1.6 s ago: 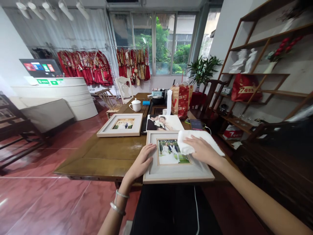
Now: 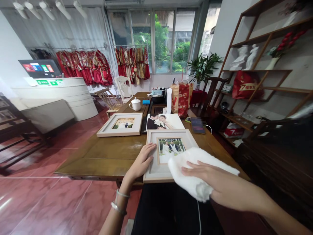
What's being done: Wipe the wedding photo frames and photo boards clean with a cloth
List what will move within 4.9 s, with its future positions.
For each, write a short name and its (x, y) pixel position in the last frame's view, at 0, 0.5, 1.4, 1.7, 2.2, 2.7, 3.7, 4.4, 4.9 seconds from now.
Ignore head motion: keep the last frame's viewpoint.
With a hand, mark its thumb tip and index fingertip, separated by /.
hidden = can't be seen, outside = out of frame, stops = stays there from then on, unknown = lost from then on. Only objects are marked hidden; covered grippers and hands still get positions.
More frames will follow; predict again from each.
white cleaning cloth: (198, 171) (183, 140) (191, 134) (164, 131) (189, 143) (179, 137) (190, 131) (212, 160) (178, 157)
right hand: (215, 191)/(182, 173) (181, 154)/(167, 141) (189, 141)/(178, 132) (165, 140)/(152, 132) (196, 153)/(176, 150) (177, 149)/(164, 137) (186, 140)/(176, 129) (217, 174)/(194, 158) (183, 175)/(160, 158)

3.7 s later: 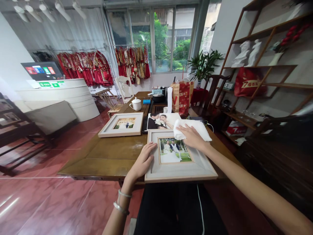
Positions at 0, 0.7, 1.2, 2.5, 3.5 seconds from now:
white cleaning cloth: (191, 130) (214, 159) (178, 156) (211, 159) (211, 157)
framed wedding photo with green garden: (177, 153) (177, 153) (177, 153) (173, 152) (144, 159)
left hand: (152, 155)/(158, 145) (152, 155)/(158, 145) (153, 152)/(158, 145) (153, 155)/(152, 139) (119, 166)/(107, 150)
right hand: (187, 139)/(176, 128) (219, 174)/(195, 157) (184, 175)/(161, 158) (220, 176)/(191, 160) (187, 177)/(184, 157)

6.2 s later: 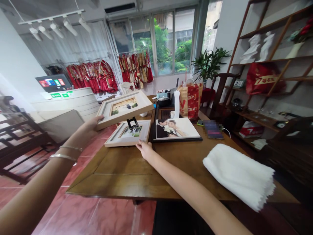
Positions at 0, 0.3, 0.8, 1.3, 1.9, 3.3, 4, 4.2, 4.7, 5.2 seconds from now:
white cleaning cloth: (239, 175) (239, 175) (241, 173) (283, 151) (225, 159) (230, 161) (233, 161) (234, 161) (251, 152) (204, 143)
framed wedding photo with green garden: (130, 132) (137, 142) stops
framed wedding photo with golden backdrop: hidden hidden (171, 172) (187, 174) (197, 175) (198, 180) (195, 178) stops
right hand: (142, 134)/(141, 135) (175, 168)/(169, 158) (250, 190)/(230, 172) (295, 151)/(274, 144) (242, 157)/(226, 152) (248, 159)/(233, 152) (252, 162)/(243, 155) (252, 161)/(242, 154) (252, 162)/(251, 145) (204, 154)/(188, 140)

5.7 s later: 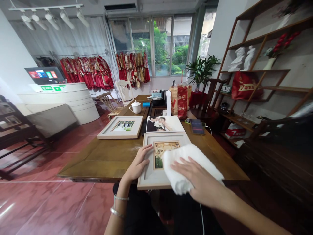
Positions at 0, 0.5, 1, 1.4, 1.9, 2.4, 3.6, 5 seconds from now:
white cleaning cloth: (189, 166) (192, 141) (186, 180) (191, 146) (176, 179) (187, 136) (157, 134) (194, 142)
left hand: (148, 160)/(155, 148) (148, 160)/(155, 147) (148, 156)/(153, 145) (148, 155)/(152, 145) (149, 154)/(150, 142) (148, 158)/(152, 143) (148, 159)/(154, 150) (147, 159)/(152, 148)
right hand: (196, 187)/(170, 165) (190, 152)/(178, 139) (204, 206)/(166, 181) (189, 159)/(174, 144) (193, 202)/(157, 187) (185, 146)/(175, 134) (160, 144)/(146, 139) (194, 153)/(179, 141)

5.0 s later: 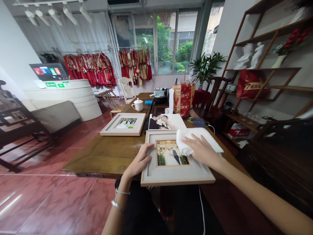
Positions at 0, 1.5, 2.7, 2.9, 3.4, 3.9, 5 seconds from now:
white cleaning cloth: (198, 141) (188, 177) (196, 150) (192, 135) (165, 172) (203, 155) (194, 148)
left hand: (150, 157)/(155, 146) (150, 156)/(154, 145) (149, 156)/(157, 145) (149, 156)/(157, 144) (146, 146)/(154, 142) (150, 155)/(155, 142) (150, 154)/(156, 142)
right hand: (197, 152)/(182, 140) (203, 199)/(171, 181) (200, 165)/(179, 152) (189, 145)/(178, 134) (173, 189)/(147, 173) (209, 170)/(185, 156) (194, 163)/(177, 146)

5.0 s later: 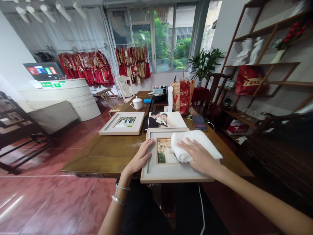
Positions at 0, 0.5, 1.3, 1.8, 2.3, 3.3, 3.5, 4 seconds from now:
white cleaning cloth: (194, 146) (187, 142) (193, 156) (198, 154) (180, 139) (182, 135) (181, 162) (184, 136)
right hand: (195, 161)/(177, 144) (190, 156)/(172, 145) (194, 174)/(174, 155) (202, 169)/(182, 152) (184, 152)/(166, 141) (183, 147)/(167, 136) (194, 178)/(165, 163) (184, 148)/(169, 137)

